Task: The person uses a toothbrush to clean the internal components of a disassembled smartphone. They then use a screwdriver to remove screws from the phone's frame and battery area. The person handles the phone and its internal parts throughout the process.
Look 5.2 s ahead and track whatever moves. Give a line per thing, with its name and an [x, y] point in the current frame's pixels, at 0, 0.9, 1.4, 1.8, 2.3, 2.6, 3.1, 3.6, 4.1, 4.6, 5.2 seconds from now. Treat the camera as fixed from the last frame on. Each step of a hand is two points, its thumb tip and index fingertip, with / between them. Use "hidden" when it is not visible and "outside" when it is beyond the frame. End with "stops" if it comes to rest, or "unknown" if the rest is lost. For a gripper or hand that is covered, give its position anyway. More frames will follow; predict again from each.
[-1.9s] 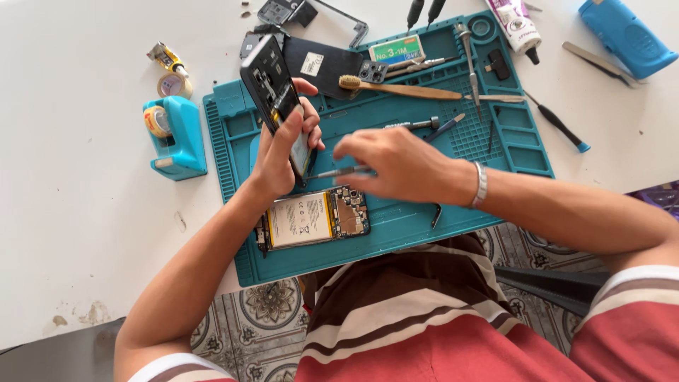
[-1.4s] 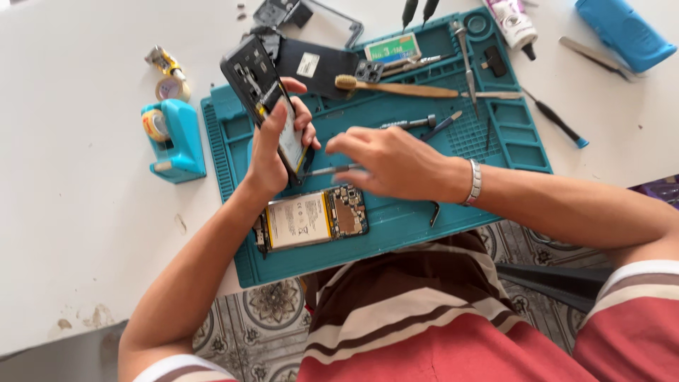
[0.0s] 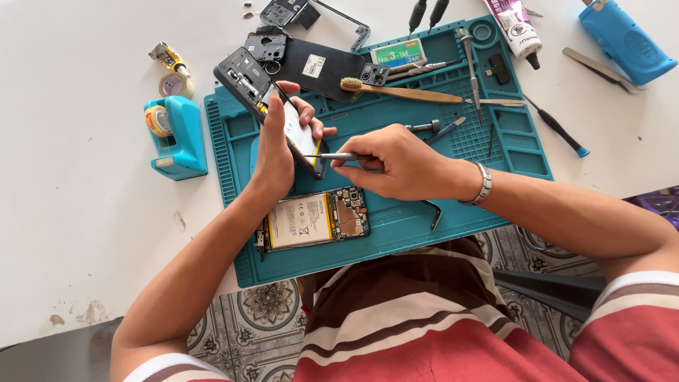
black phone frame with battery: [272, 109] [277, 111] [281, 112] [270, 109] [278, 110] [279, 112] [281, 111] [284, 112] [274, 99] [277, 92] [285, 103]
slim gray metal precision tool: [348, 157] [341, 175] [344, 167] [347, 160] [345, 168] [345, 169] [344, 175] [347, 165] [350, 144] [347, 124] [342, 140]
left hand: [268, 98]/[298, 89] [283, 120]/[297, 95] [296, 127]/[307, 96] [282, 105]/[299, 89] [298, 114]/[305, 92] [306, 115]/[305, 91] [329, 128]/[303, 91] [326, 124]/[308, 93] [292, 111]/[305, 68] [288, 108]/[294, 47] [304, 106]/[287, 61]
right hand: [344, 174]/[340, 168] [344, 183]/[337, 169] [343, 187]/[340, 176] [345, 169]/[340, 160] [344, 180]/[331, 168] [343, 180]/[331, 169] [343, 185]/[336, 169] [343, 180]/[341, 172] [348, 154]/[347, 143] [352, 137]/[345, 123] [339, 151]/[342, 145]

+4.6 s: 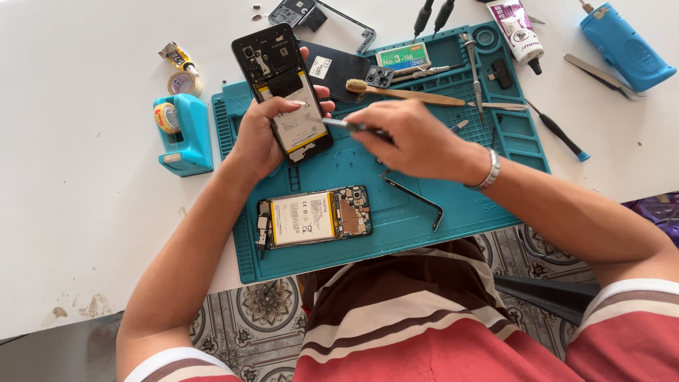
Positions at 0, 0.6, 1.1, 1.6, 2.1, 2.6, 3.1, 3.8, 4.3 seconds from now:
black phone frame with battery: [282, 93] [290, 104] [290, 104] [293, 105] [292, 105] [277, 100] [273, 102] [275, 102] [280, 100]
slim gray metal precision tool: [351, 125] [346, 141] [347, 139] [348, 140] [347, 135] [354, 134] [349, 150] [350, 147] [381, 135]
left hand: [293, 108]/[300, 49] [308, 108]/[293, 63] [313, 115]/[294, 68] [317, 129]/[294, 69] [314, 116]/[296, 66] [291, 120]/[293, 58] [285, 129]/[293, 63] [288, 126]/[301, 66] [290, 124]/[305, 64]
right hand: [356, 139]/[349, 125] [342, 152]/[345, 146] [343, 152]/[354, 151] [344, 154]/[350, 149] [346, 151]/[348, 144] [346, 151]/[354, 136] [348, 159]/[345, 148] [350, 157]/[348, 147] [374, 145]/[358, 129]

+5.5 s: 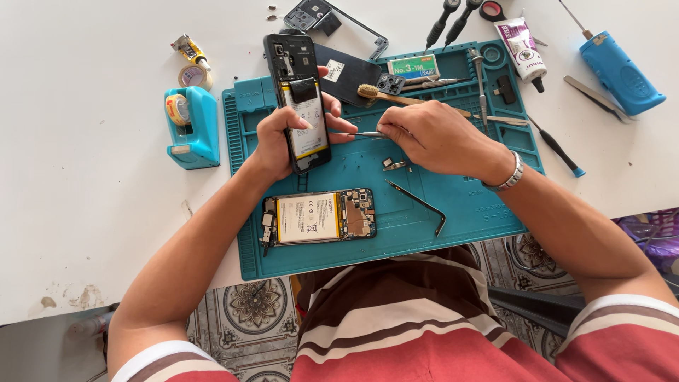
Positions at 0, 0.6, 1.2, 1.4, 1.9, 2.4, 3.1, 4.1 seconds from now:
black phone frame with battery: [298, 102] [299, 103] [283, 91] [284, 92] [295, 99] [303, 110] [294, 119] [302, 144]
slim gray metal precision tool: [380, 134] [388, 121] [416, 97] [416, 83] [410, 89] [414, 101] [387, 93] [387, 111]
left hand: [297, 123]/[325, 68] [297, 126]/[328, 70] [277, 122]/[311, 50] [277, 119]/[312, 45] [283, 113]/[332, 57] [296, 94]/[341, 72] [270, 85]/[313, 49] [296, 98]/[349, 92]
right hand: [384, 132]/[385, 131] [393, 118]/[393, 118] [385, 116]/[397, 90] [396, 102]/[400, 103] [397, 106]/[395, 106] [395, 104]/[396, 71] [391, 103]/[388, 87] [388, 115]/[383, 105]

